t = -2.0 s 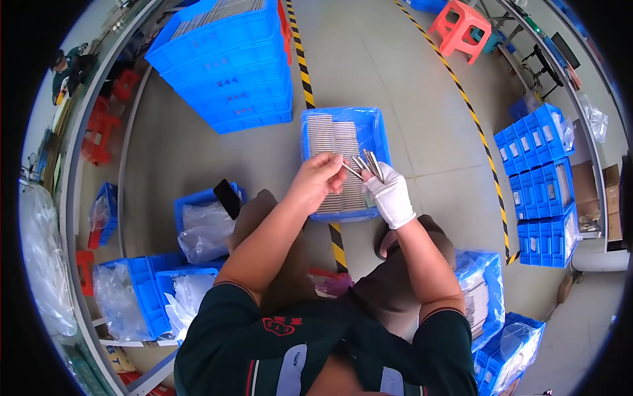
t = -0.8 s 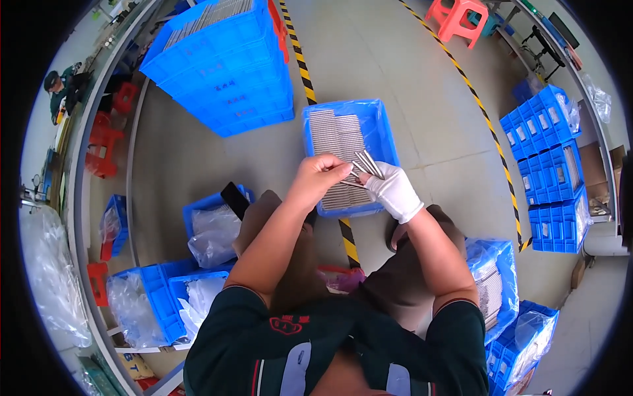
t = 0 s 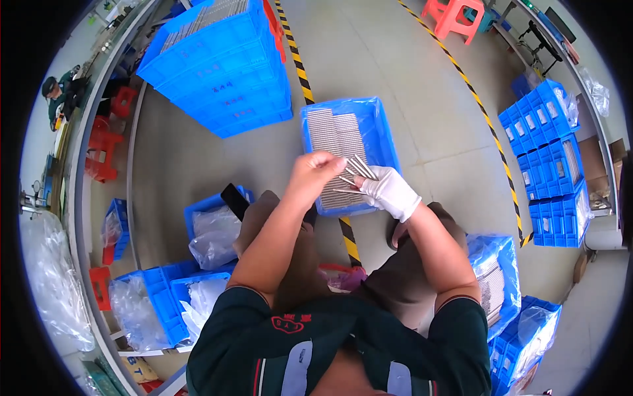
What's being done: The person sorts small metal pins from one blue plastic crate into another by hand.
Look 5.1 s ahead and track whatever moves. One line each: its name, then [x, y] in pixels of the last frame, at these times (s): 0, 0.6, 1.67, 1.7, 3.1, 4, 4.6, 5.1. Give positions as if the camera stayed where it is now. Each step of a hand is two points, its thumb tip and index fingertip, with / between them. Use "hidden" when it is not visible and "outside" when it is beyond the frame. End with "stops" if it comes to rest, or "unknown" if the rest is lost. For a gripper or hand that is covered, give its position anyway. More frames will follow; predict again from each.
bunch of metal pins: [356, 174] [354, 182] [345, 190] [346, 190] [357, 192] [346, 134] [344, 130] [347, 124]
left hand: [342, 161]/[343, 164] [344, 170]/[344, 172] [340, 165]/[342, 169] [340, 166]/[342, 170] [313, 145]/[322, 153] [317, 162]/[326, 168] [313, 163]/[323, 171] [311, 165]/[320, 173]
right hand: [356, 177]/[356, 187] [356, 180]/[356, 193] [346, 190]/[348, 203] [346, 190]/[348, 203] [358, 205]/[364, 196] [350, 137]/[349, 133] [351, 134]/[352, 131] [358, 123]/[357, 124]

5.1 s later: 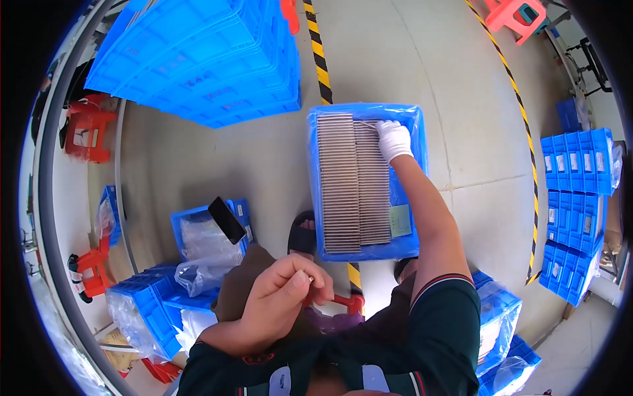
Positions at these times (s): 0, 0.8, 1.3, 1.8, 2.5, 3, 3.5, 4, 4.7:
small metal gauge pin: [311, 279] [313, 283] [313, 285] [314, 290] [324, 292] hidden hidden hidden hidden
left hand: [306, 277]/[319, 285] [307, 282]/[322, 289] [307, 283]/[321, 291] [307, 288]/[321, 295] [317, 290]/[330, 297] [354, 275]/[361, 283] [375, 223]/[374, 232] [371, 217]/[369, 227] [385, 225]/[384, 237]
right hand: [384, 128]/[382, 129] [374, 139]/[372, 132] [370, 130]/[365, 126] [384, 134]/[388, 130] [385, 144]/[395, 135] [498, 205]/[504, 192] [492, 337]/[485, 338] [481, 302]/[487, 303] [488, 318]/[489, 320]

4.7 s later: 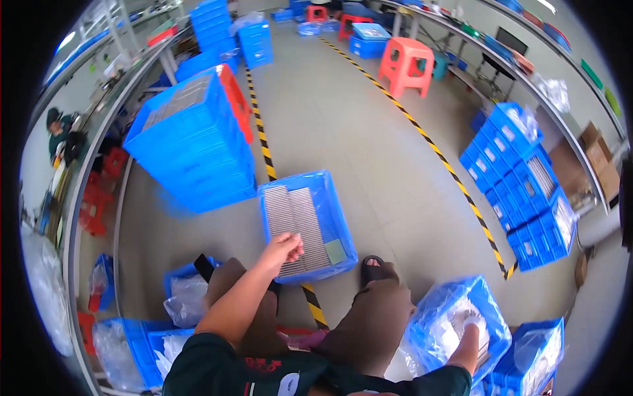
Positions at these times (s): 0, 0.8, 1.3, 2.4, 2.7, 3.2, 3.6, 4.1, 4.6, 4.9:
bunch of metal pins: hidden hidden hidden [301, 232] [297, 234] [293, 238] [290, 238] [285, 244] [286, 245] [282, 251]
left hand: [301, 234]/[304, 244] [295, 233]/[298, 242] [294, 229]/[298, 239] [277, 231]/[283, 235] [277, 234]/[280, 236] [276, 232]/[280, 235] [275, 232]/[278, 235] [270, 230]/[276, 234] [269, 234]/[273, 236] [270, 235]/[276, 238]
right hand: [474, 319]/[478, 321] [466, 310]/[473, 310] [470, 284]/[471, 288] [301, 239]/[304, 238] [297, 238]/[300, 236] [292, 244]/[299, 240] [291, 242]/[299, 240] [285, 246]/[288, 254] [285, 246]/[286, 254] [281, 248]/[284, 264]

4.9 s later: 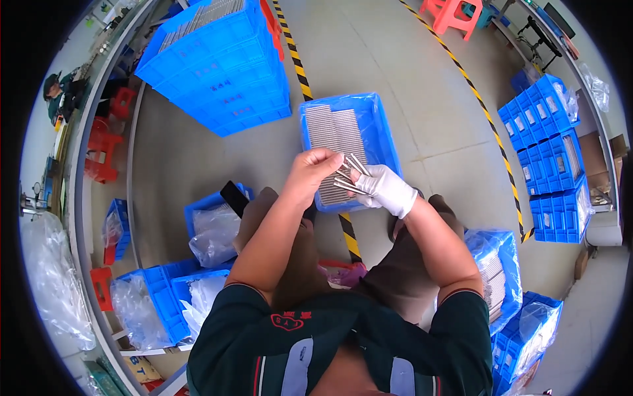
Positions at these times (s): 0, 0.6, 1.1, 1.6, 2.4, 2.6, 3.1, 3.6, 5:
bunch of metal pins: [351, 175] [348, 177] [345, 185] [343, 187] [371, 138] [360, 156] [349, 177] [349, 168] [360, 156]
left hand: [338, 156]/[342, 160] [335, 154]/[338, 157] [342, 165]/[343, 168] [339, 162]/[343, 165] [346, 147]/[357, 146] [350, 146]/[360, 143] [345, 140]/[340, 142] [332, 135]/[334, 141] [335, 150]/[343, 156]
right hand: [353, 173]/[351, 190] [350, 174]/[350, 192] [347, 179]/[349, 200] [343, 183]/[347, 202] [357, 142]/[356, 145] [361, 131]/[361, 131] [352, 168]/[349, 178] [349, 174]/[343, 183] [362, 162]/[369, 160]

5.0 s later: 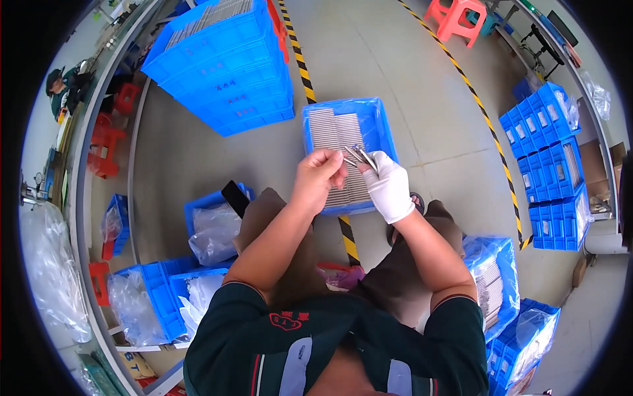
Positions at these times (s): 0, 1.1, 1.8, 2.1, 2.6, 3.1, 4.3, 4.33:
bunch of metal pins: [361, 159] [359, 165] [357, 168] stops
right hand: [363, 166]/[369, 164] [362, 170]/[364, 170] [359, 173]/[363, 173] [358, 171]/[360, 175] [354, 172]/[356, 180] [354, 172]/[355, 174] stops

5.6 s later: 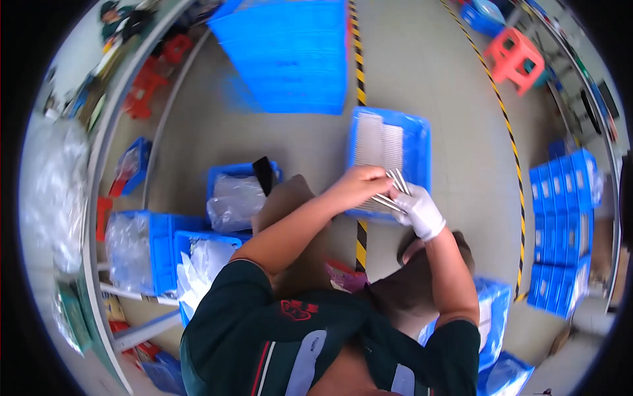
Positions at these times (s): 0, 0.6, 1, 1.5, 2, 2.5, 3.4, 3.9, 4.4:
bunch of metal pins: [394, 191] [391, 182] [388, 186] [383, 189] [416, 199] [408, 195] [411, 197] [406, 198] [402, 201]
right hand: [397, 190]/[396, 199] [390, 184]/[391, 188] [390, 189]/[389, 191] [386, 190]/[387, 196] [419, 195]/[414, 206] [409, 195]/[405, 205] [414, 195]/[411, 207] [410, 197]/[408, 209] [405, 198]/[402, 210]

